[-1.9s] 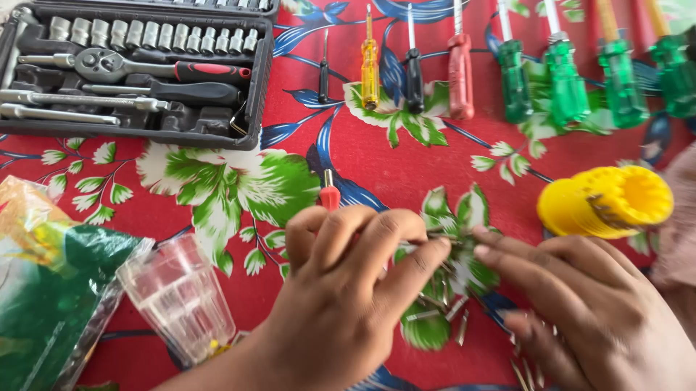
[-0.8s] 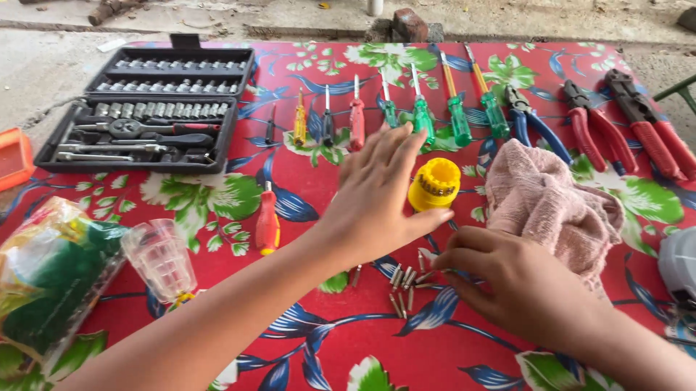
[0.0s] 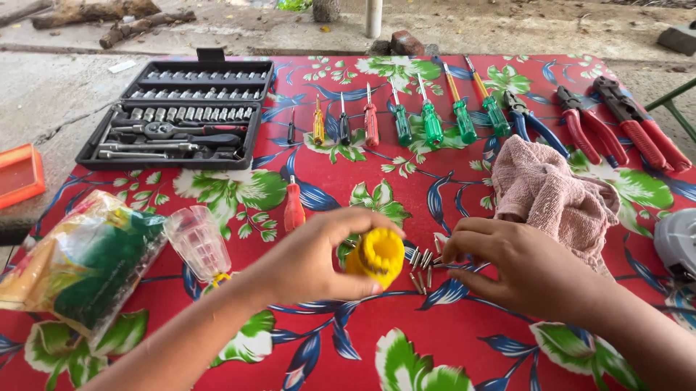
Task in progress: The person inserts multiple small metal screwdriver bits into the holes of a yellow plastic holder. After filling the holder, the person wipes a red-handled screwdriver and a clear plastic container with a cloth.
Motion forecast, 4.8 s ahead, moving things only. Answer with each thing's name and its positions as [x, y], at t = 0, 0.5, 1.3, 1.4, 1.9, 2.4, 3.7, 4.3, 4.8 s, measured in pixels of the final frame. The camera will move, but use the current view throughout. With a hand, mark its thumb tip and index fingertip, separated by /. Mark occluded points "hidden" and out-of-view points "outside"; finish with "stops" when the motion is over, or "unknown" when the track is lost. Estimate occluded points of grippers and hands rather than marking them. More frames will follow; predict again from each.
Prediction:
yellow plastic bit holder: [375, 257] [370, 282] [367, 272] [367, 270] [366, 270] [354, 245] [372, 270] [357, 252] [364, 256]
small metal screwdriver bit: hidden [401, 257] [386, 271] [385, 270] [383, 273] hidden hidden hidden hidden
left hand: [379, 289]/[398, 238] [377, 322]/[390, 252] [371, 310]/[392, 246] [367, 308]/[392, 243] [379, 307]/[393, 226] [373, 276]/[366, 204] [377, 298]/[384, 246] [382, 282]/[371, 213] [381, 285]/[367, 225]
right hand: [457, 277]/[448, 259] [421, 252]/[415, 241] [392, 270]/[399, 253] [391, 272]/[398, 253] [382, 285]/[398, 256] [434, 246]/[440, 241] [406, 275]/[399, 261] [433, 242]/[424, 231] [441, 265]/[420, 261]

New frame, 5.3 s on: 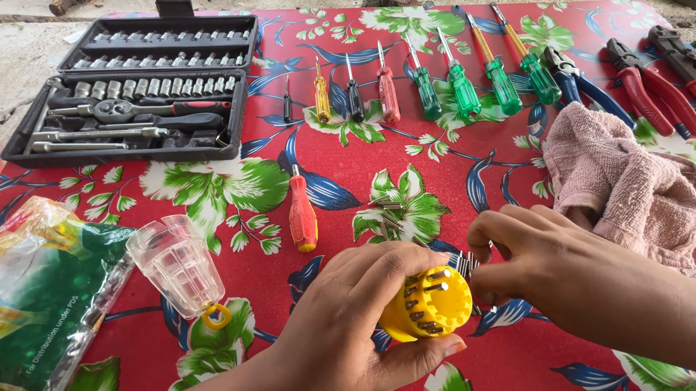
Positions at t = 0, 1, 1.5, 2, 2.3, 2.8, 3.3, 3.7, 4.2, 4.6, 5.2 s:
yellow plastic bit holder: [428, 303] [437, 327] [425, 297] [423, 300] [427, 304] [428, 309] [437, 318] [427, 292] [427, 299] [429, 315] [433, 316]
small metal screwdriver bit: hidden hidden hidden hidden hidden hidden hidden hidden [496, 310] [486, 303] [466, 290]
left hand: [453, 348]/[432, 263] [470, 373]/[460, 277] [453, 347]/[437, 247] [457, 350]/[427, 231] [450, 358]/[431, 255] [454, 362]/[433, 258] [458, 366]/[448, 258] [461, 340]/[442, 225] [452, 347]/[431, 240] [453, 366]/[431, 253] [461, 369]/[441, 255]
right hand: [518, 290]/[471, 298] [479, 301]/[512, 266] [527, 243]/[523, 218] [494, 309]/[475, 299] [503, 305]/[466, 292] [481, 289]/[484, 253] [478, 293]/[504, 261] [497, 282]/[485, 251] [497, 335]/[490, 311] [537, 254]/[518, 220] [485, 301]/[482, 274]

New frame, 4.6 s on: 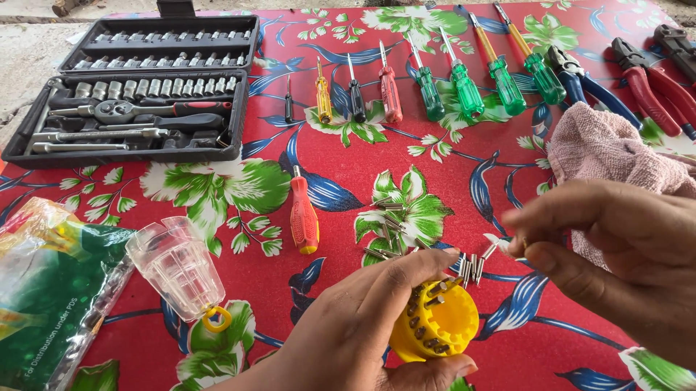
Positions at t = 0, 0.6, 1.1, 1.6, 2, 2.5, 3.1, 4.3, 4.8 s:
small metal screwdriver bit: [492, 309] [473, 296] [472, 295] [465, 288] [460, 283] hidden hidden hidden hidden
small metal screwdriver bit: hidden hidden hidden hidden hidden hidden hidden [479, 281] [467, 297]
left hand: [460, 375]/[437, 259] [468, 377]/[447, 261] [469, 381]/[453, 261] [462, 376]/[475, 265] [462, 369]/[451, 251] [459, 373]/[438, 254] [464, 368]/[440, 261] [461, 358]/[439, 257] [459, 365]/[437, 250]
right hand: [545, 259]/[527, 225] [492, 307]/[490, 280] [491, 306]/[497, 285] [498, 307]/[486, 288] [493, 288]/[474, 275] [491, 313]/[468, 301] [492, 311]/[453, 296] [503, 287]/[492, 269] [483, 318]/[490, 291]

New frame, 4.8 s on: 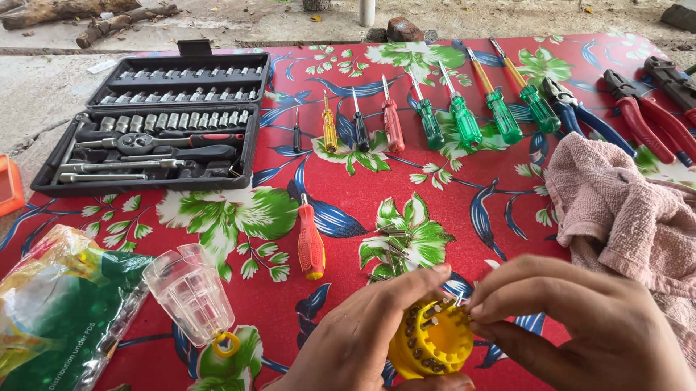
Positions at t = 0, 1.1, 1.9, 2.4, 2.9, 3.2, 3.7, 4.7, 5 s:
yellow plastic bit holder: [431, 339] [418, 332] [421, 335] [425, 345] [428, 348] [429, 349] [424, 351] [420, 338] [420, 340]
small metal screwdriver bit: hidden hidden hidden [491, 278] [477, 337] [470, 339] [460, 336] hidden hidden
left hand: [459, 385]/[435, 271] [456, 367]/[433, 279] [455, 373]/[440, 286] outside/[450, 301] outside/[445, 310] outside/[448, 312] [472, 388]/[457, 301] [457, 378]/[435, 265] [466, 386]/[441, 267]
right hand: [481, 337]/[487, 311] [520, 279]/[488, 264] [494, 311]/[484, 301] [527, 287]/[514, 277] [503, 348]/[497, 323] [487, 352]/[492, 329] [469, 345]/[482, 333] [483, 297]/[472, 282] [500, 286]/[479, 270]

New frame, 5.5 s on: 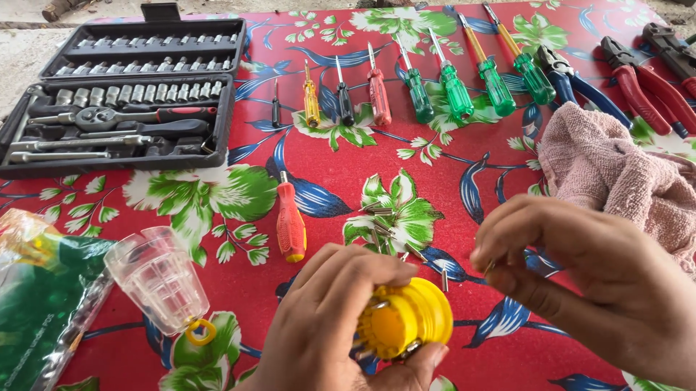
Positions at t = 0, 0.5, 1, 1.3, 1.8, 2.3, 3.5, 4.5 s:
yellow plastic bit holder: [406, 318] [455, 329] [421, 317] [414, 359] [423, 340] [415, 333] [392, 302] [419, 326]
small metal screwdriver bit: [488, 266] [478, 281] [487, 263] [491, 260] [454, 298] [449, 310] hidden hidden
left hand: [440, 349]/[401, 275] [426, 350]/[430, 317] [415, 364]/[411, 291] outside/[429, 315] [450, 383]/[432, 295] [448, 384]/[431, 282] [431, 341]/[413, 250] [449, 384]/[437, 272]
right hand: [495, 280]/[481, 262] [485, 293]/[480, 266] [499, 278]/[488, 249] [513, 273]/[491, 243] [465, 314]/[451, 288] [471, 325]/[479, 307] [505, 250]/[478, 249] [498, 256]/[491, 245]

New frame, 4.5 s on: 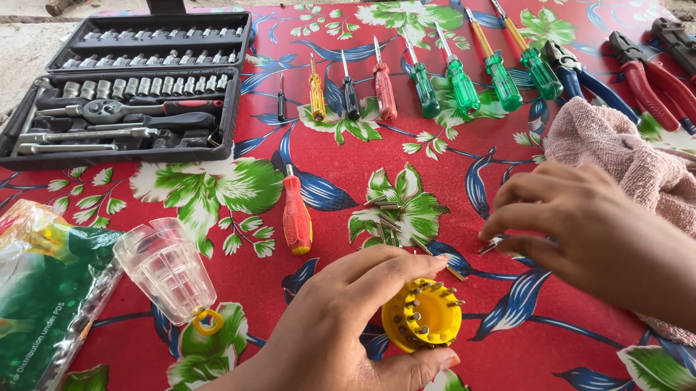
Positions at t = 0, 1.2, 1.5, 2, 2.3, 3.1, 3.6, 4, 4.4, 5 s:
yellow plastic bit holder: [422, 315] [432, 319] [432, 319] [434, 317] [408, 279] [418, 307] [418, 308] [418, 310] [346, 219] [312, 213]
small metal screwdriver bit: [488, 248] [473, 305] [465, 306] hidden hidden hidden hidden hidden hidden hidden
left hand: [451, 372]/[440, 262] [442, 371]/[447, 271] [442, 369]/[449, 270] [443, 369]/[451, 265] [421, 322]/[408, 238] [442, 352]/[439, 258] [441, 352]/[442, 259] [440, 357]/[439, 265] [374, 244]/[330, 155] [346, 228]/[307, 167]
right hand: [502, 248]/[494, 237] [481, 318]/[507, 272] [474, 311]/[494, 270] [487, 291]/[476, 273] [497, 258]/[483, 241] [502, 279]/[493, 254] [484, 306]/[488, 286] [477, 312]/[486, 285] [463, 261]/[443, 229] [378, 384]/[335, 282]

